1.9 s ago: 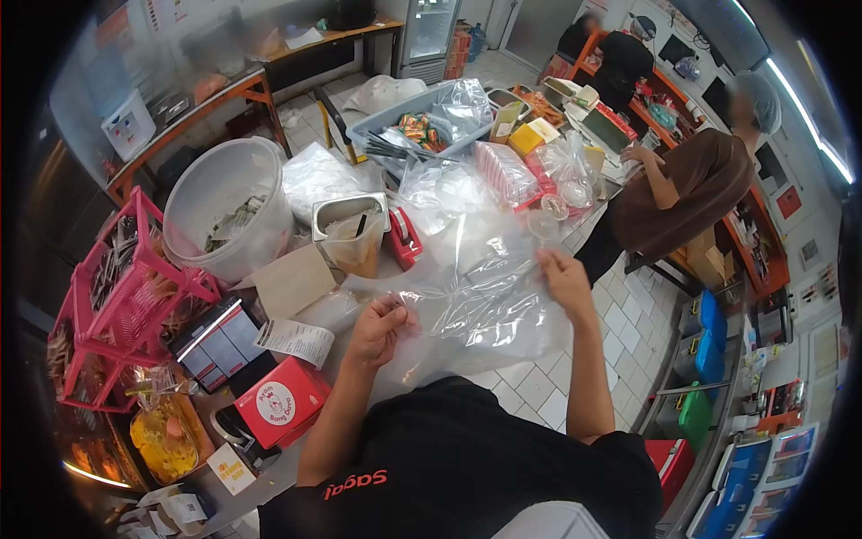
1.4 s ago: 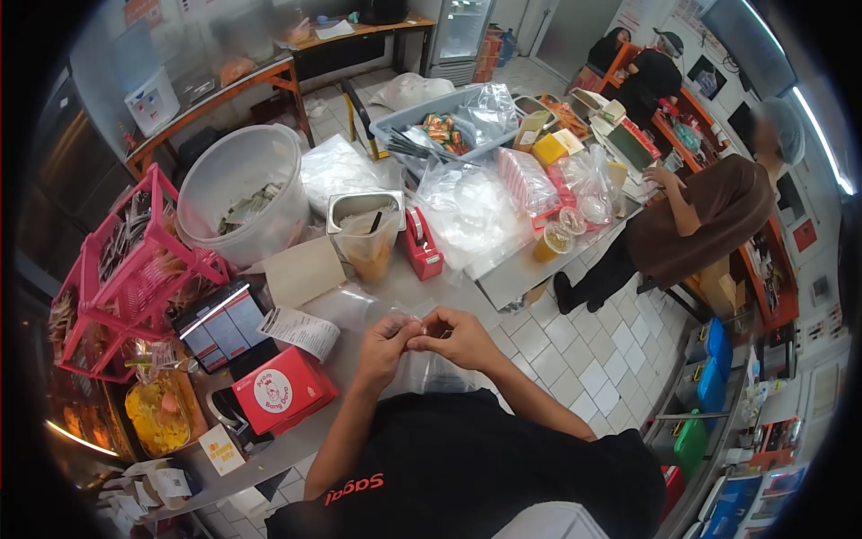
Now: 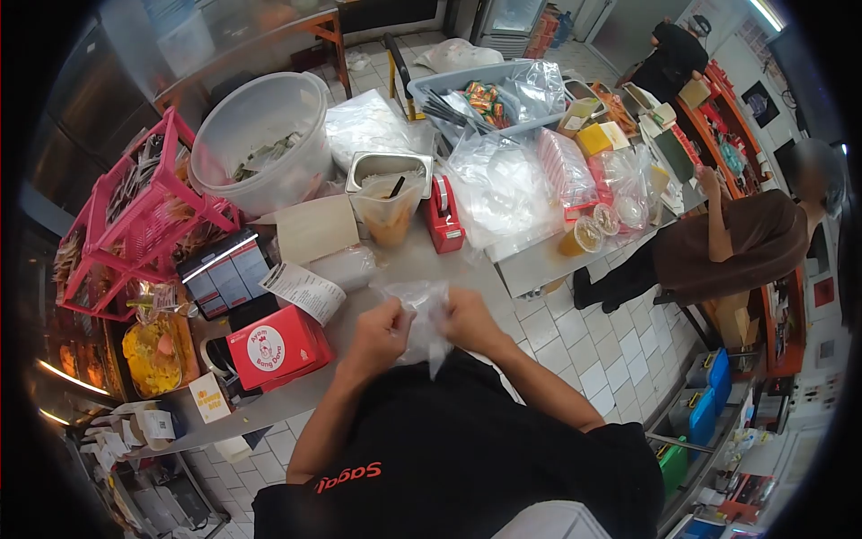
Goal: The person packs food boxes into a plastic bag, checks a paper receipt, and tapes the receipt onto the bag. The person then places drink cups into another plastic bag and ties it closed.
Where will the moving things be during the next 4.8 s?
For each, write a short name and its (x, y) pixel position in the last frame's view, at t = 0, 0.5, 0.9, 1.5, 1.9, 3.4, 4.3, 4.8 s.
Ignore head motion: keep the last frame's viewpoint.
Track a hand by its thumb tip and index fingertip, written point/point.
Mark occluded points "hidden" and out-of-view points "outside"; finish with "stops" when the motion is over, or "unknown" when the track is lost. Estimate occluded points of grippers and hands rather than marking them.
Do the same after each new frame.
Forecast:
clear plastic bag: (422, 321) (409, 296) (407, 282) (407, 304) (419, 330) (384, 323) (372, 365) (387, 330)
red food box: (276, 348) (276, 348) (276, 348) (276, 348) (276, 348) (375, 343) (369, 374) hidden
red food box: (291, 371) (291, 371) (291, 371) (291, 371) (291, 371) (291, 371) (268, 362) (382, 348)
left hand: (407, 316)/(390, 325) (334, 304)/(324, 305) (345, 293)/(335, 285) (386, 314)/(375, 296) (350, 319)/(341, 320) (359, 379)/(334, 324) (341, 393)/(319, 375) (342, 360)/(324, 361)
right hand: (447, 303)/(451, 300) (488, 277)/(505, 282) (465, 280)/(468, 275) (451, 272)/(477, 265) (474, 327)/(469, 318) (407, 359)/(343, 320) (278, 391)/(234, 344) (415, 375)/(349, 335)

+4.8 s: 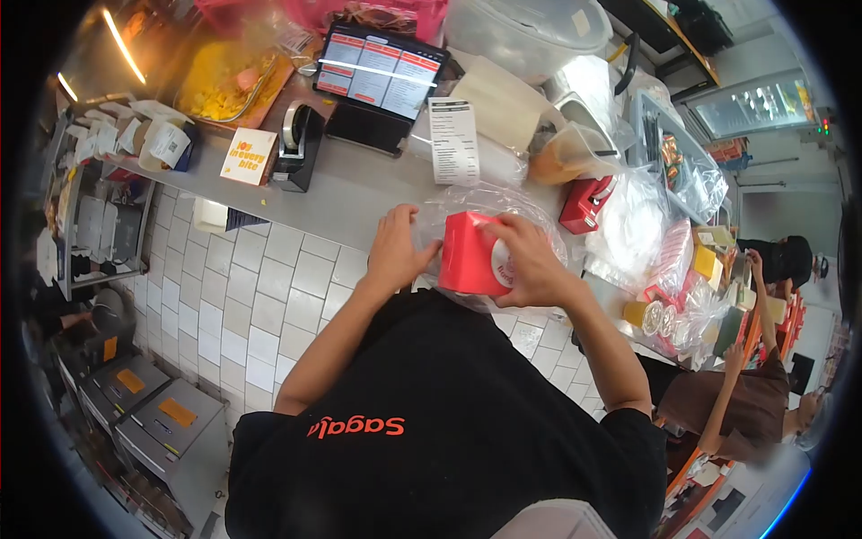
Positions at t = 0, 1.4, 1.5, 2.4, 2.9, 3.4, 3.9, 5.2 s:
clear plastic bag: (496, 243) (476, 231) (466, 249) (491, 226) (578, 255) (544, 256) stops
red food box: (478, 253) (498, 247) stops
small white box with yellow lettering: (248, 155) (248, 155) (239, 159) (511, 226) (533, 251) stops
paper receipt: (454, 140) (454, 140) (454, 140) (454, 140) (454, 140) (454, 142) (464, 151) (477, 150)
left hand: (434, 231)/(417, 217) (463, 263)/(484, 220) (467, 265)/(481, 239) (553, 297)/(565, 242) (549, 309)/(544, 216) (443, 171)/(428, 162) (451, 149)/(448, 148) (461, 153)/(461, 158)
right hand: (496, 302)/(483, 220) (228, 196)/(243, 137) (228, 201)/(234, 133) (513, 271)/(508, 220) (629, 323)/(640, 304) (674, 249)/(675, 216) (672, 228)/(670, 207) (655, 230)/(654, 208)

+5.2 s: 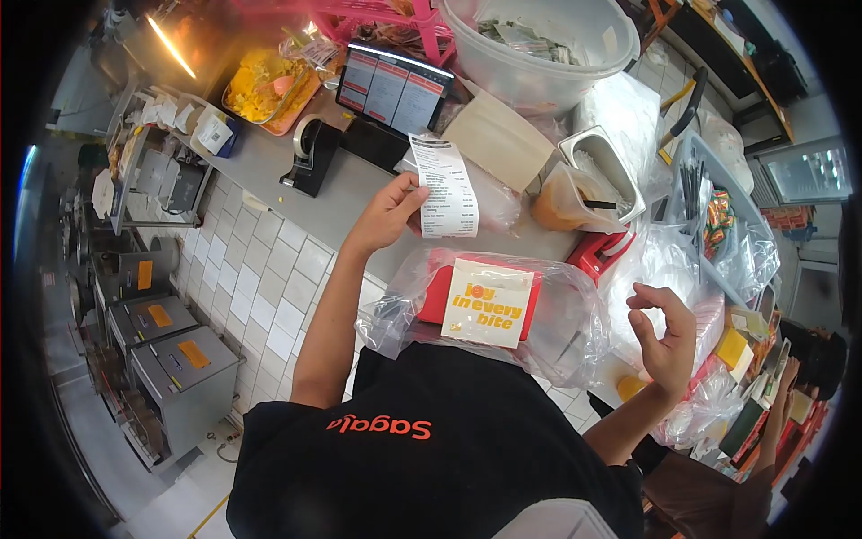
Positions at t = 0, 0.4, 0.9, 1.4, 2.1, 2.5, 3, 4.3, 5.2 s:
thin clear plastic glove: hidden hidden hidden hidden hidden hidden hidden (694, 271) (699, 305)
left hand: (425, 189)/(431, 193) (429, 200)/(426, 201) (413, 193)/(409, 187) (408, 197)/(402, 189) (391, 213)/(382, 204) (404, 214)/(395, 202) (383, 224)/(376, 209) (689, 329)/(683, 304) (693, 281)/(677, 287)
right hand: (632, 315)/(638, 288) (640, 305)/(650, 285) (675, 324)/(680, 320) (707, 295)/(707, 292) (694, 190)/(696, 190) (696, 190)/(698, 191) (721, 198)/(729, 206) (659, 337)/(680, 316) (718, 334)/(720, 324)

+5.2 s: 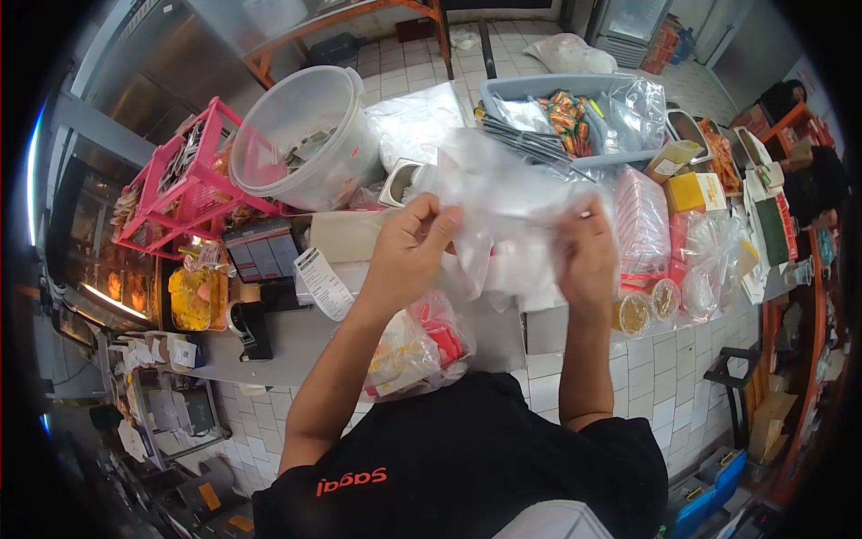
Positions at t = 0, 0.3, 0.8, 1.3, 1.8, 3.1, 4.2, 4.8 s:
clear plastic bag: (418, 348) (418, 348) (411, 341) (409, 329) (357, 350) (371, 351) (427, 325) (412, 330)
thin clear plastic glove: (509, 216) (469, 216) (628, 109) (377, 279) hidden hidden hidden hidden
left hand: (459, 212)/(461, 228) (453, 211)/(460, 210) (366, 369)/(308, 316) (354, 373)/(354, 364) (292, 427)/(286, 421) (284, 399)/(290, 390) (369, 382)/(334, 343) (387, 346)/(377, 323)
right hand: (576, 212)/(570, 202) (510, 243)/(499, 207) (612, 122)/(623, 114) (418, 376)/(400, 351) (357, 378)/(349, 371) (412, 393)/(410, 357) (377, 363)/(357, 350) (338, 346)/(344, 343)

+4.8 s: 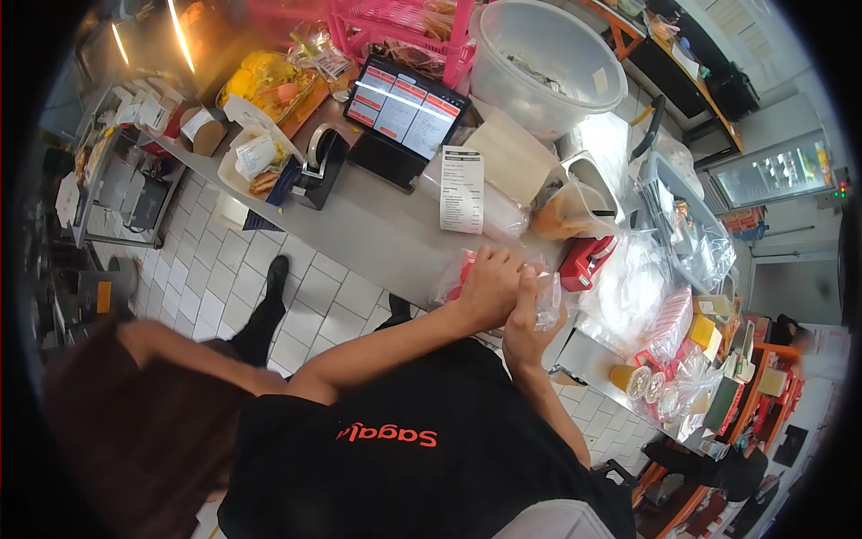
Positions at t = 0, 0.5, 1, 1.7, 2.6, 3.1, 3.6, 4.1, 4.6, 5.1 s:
clear plastic bag: (512, 286) (523, 302) (696, 277) (796, 272) (647, 331) (539, 298) (528, 285) (513, 277) (497, 266) (496, 265)
red food box: hidden hidden (657, 312) (748, 324) hidden hidden hidden hidden hidden hidden
red food box: (467, 274) (467, 274) (666, 247) (788, 254) (555, 269) (477, 273) stops
small white box with yellow lettering: hidden hidden (757, 276) hidden (592, 285) (506, 281) stops
thin clear plastic glove: hidden hidden hidden hidden hidden (650, 253) (702, 282) (737, 251) hidden hidden
left hand: (527, 293)/(532, 268) (545, 295)/(548, 286) (764, 209)/(752, 193) (832, 247)/(825, 221) (713, 307)/(737, 298) (535, 276)/(528, 267) (499, 259)/(483, 255) (486, 223)/(475, 221) (450, 224)/(444, 191) (442, 215)/(433, 186)
right hand: (528, 272)/(525, 271) (518, 341)/(580, 310) (623, 299)/(699, 337) (754, 256)/(777, 279) (620, 331)/(659, 333) (628, 258)/(636, 251) (728, 291)/(725, 277) (742, 294)/(750, 274) (445, 267)/(441, 250) (465, 294)/(467, 265)

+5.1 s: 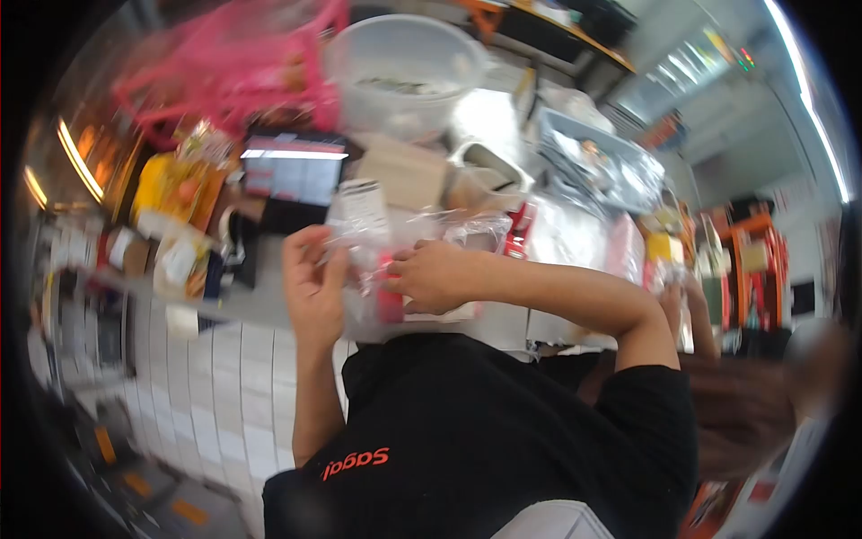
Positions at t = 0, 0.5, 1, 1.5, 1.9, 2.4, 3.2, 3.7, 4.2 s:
clear plastic bag: (411, 276) (474, 279) (458, 276) (459, 272) (489, 285) (692, 216) (623, 322) (471, 298) (464, 285)
red food box: hidden hidden hidden hidden hidden (673, 267) (617, 354) (487, 327) hidden
red food box: (401, 288) (401, 288) (401, 288) (401, 288) (401, 288) (502, 136) (480, 312) (433, 304) (450, 292)
small white box with yellow lettering: (439, 287) (439, 287) (439, 287) (439, 287) (439, 287) (584, 91) (539, 304) (445, 293) (450, 299)
left hand: (340, 252)/(322, 230) (376, 306)/(330, 205) (443, 310)/(432, 261) (439, 293)/(435, 261) (469, 270)/(457, 264) (682, 57)/(647, 56) (625, 272)/(620, 258) (457, 257)/(449, 254) (452, 279)/(466, 263)
right hand: (399, 314)/(392, 287) (526, 323)/(542, 219) (419, 283)/(419, 256) (422, 266)/(430, 259) (495, 348)/(525, 312) (625, 291)/(679, 325) (562, 296)/(529, 258) (559, 236)/(554, 242) (512, 183)/(511, 180)

